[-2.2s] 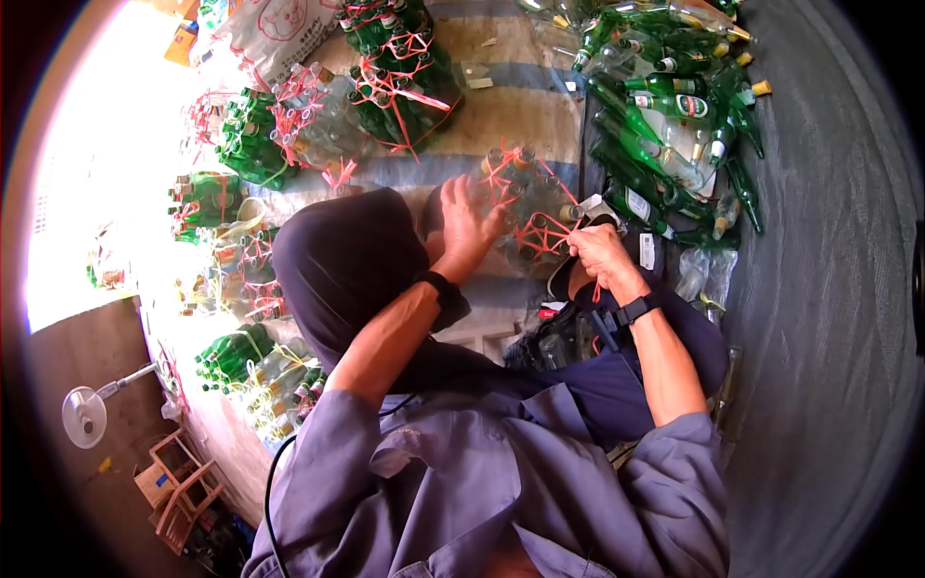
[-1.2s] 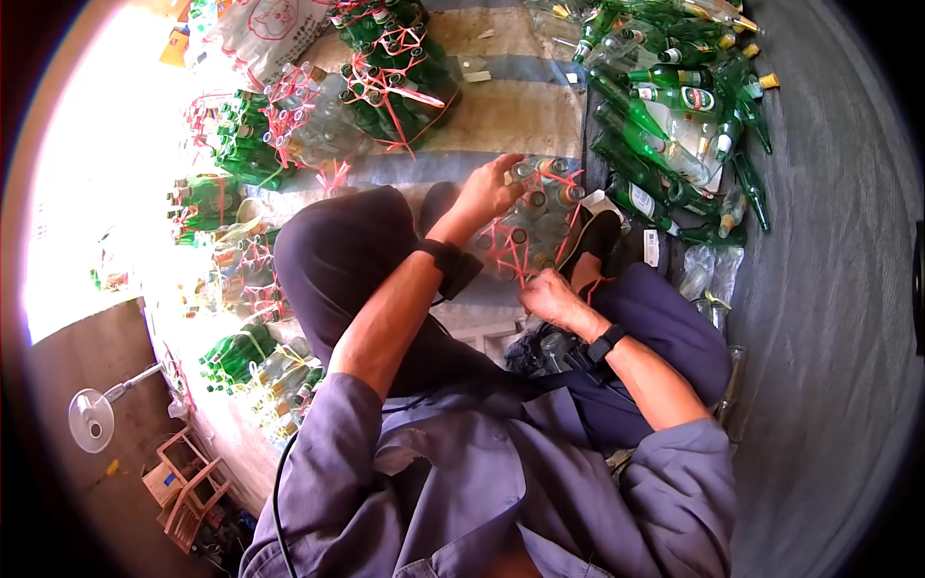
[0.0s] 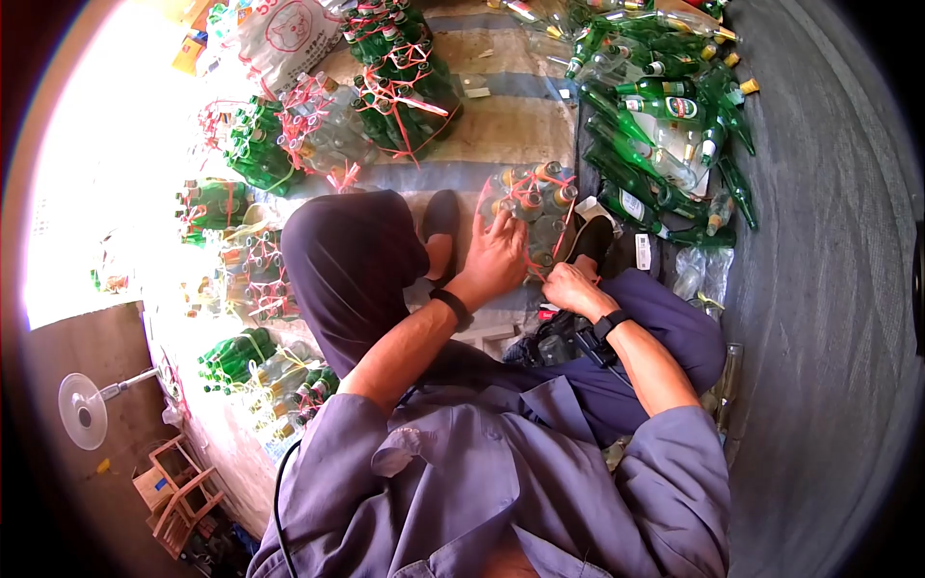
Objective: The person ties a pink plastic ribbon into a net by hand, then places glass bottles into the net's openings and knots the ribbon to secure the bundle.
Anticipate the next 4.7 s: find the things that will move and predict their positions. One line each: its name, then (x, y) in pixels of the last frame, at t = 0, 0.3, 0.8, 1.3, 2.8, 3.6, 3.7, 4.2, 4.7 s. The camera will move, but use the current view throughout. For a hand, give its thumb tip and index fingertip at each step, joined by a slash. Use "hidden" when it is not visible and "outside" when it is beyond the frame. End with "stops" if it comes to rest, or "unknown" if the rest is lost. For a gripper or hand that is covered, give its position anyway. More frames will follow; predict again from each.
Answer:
pink plastic ribbon: (536, 264) (539, 266) (548, 250) (554, 245) (559, 233) (544, 245) (543, 243) stops
left hand: (522, 260)/(524, 223) (522, 254)/(522, 223) (523, 248)/(521, 223) (524, 244)/(521, 224) (545, 245)/(551, 240) (526, 246)/(517, 235) (525, 242)/(515, 232) (510, 220)/(505, 216) (507, 222)/(510, 224)
right hand: (550, 284)/(553, 286) (556, 292)/(561, 290) (556, 244)/(565, 247) (562, 235)/(569, 245) (554, 252)/(557, 254) (556, 244)/(557, 251) (556, 244)/(557, 251) (558, 243)/(558, 246) (564, 236)/(572, 240)

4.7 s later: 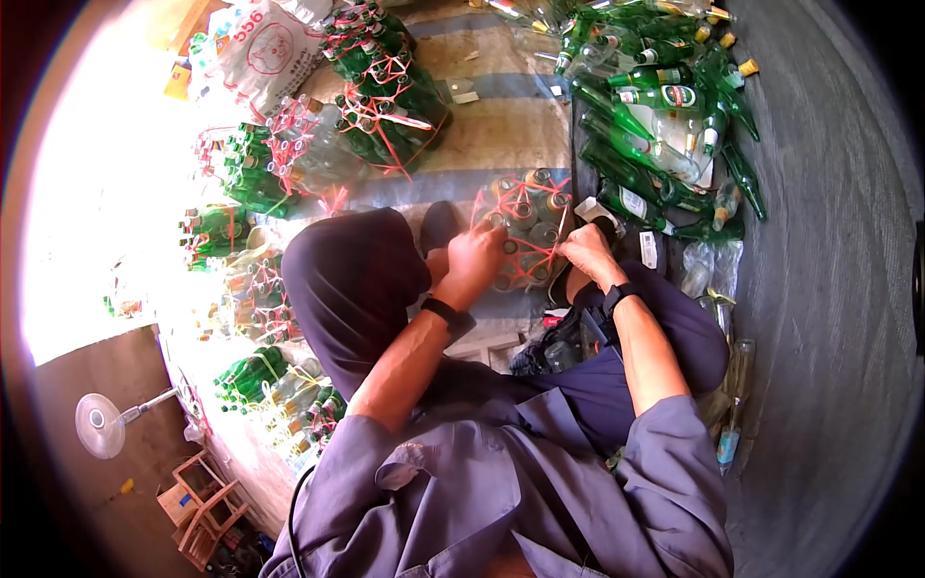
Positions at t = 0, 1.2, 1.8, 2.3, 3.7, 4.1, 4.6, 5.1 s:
bundle of clear glass bottles: (525, 225) (521, 221) (520, 219) (513, 221) (505, 219) stops
pink plastic ribbon: (535, 250) (564, 247) (570, 247) (571, 243) (533, 220) (519, 209) (530, 209) (540, 214)
left hand: (498, 237)/(502, 238) (538, 275)/(562, 255) (530, 272)/(547, 260) stops
right hand: (560, 245)/(569, 247) (574, 246)/(578, 248) (583, 240)/(594, 246) (585, 235)/(597, 241) (540, 218)/(547, 219) (514, 207)/(523, 207) (535, 199)/(542, 202) (546, 202)/(551, 202)

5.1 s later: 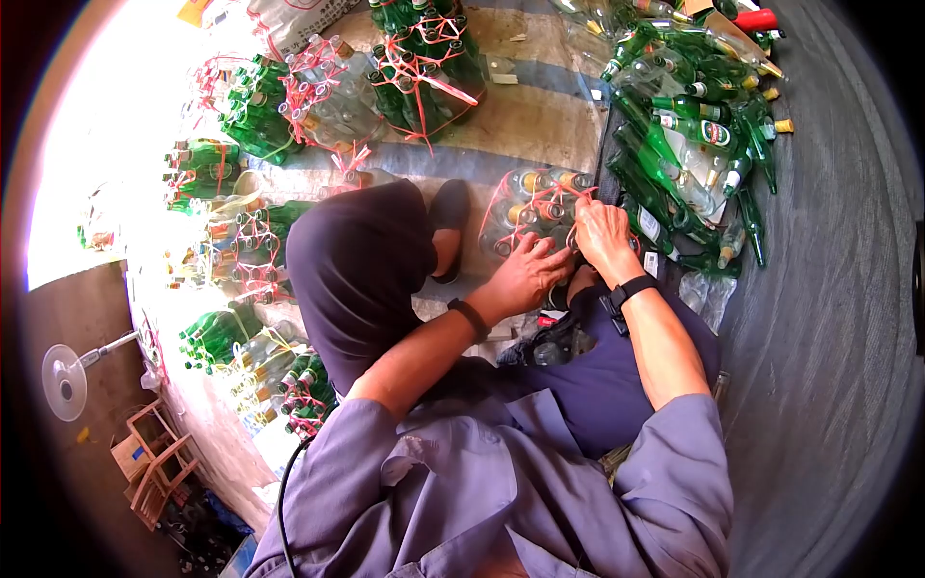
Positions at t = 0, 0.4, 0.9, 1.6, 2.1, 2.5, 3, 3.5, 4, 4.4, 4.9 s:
pink plastic ribbon: (574, 221) (578, 230) (581, 233) (584, 228) (578, 239) (576, 240) (575, 234) (586, 233) stops
left hand: (552, 277)/(571, 263) (551, 277)/(573, 262) (550, 278)/(573, 262) (558, 260)/(584, 227) (557, 249)/(581, 199) (557, 249)/(577, 198) (553, 240)/(565, 203) (574, 249)/(589, 206) (573, 244)/(591, 201) stops
right hand: (583, 210)/(587, 211) (595, 217)/(595, 213) (597, 222)/(598, 223) (582, 221)/(590, 225) (582, 219)/(589, 227) (581, 220)/(588, 227) (578, 222)/(587, 226) (591, 220)/(597, 228) (590, 221)/(598, 228) (585, 222)/(591, 228) (579, 224)/(584, 229)

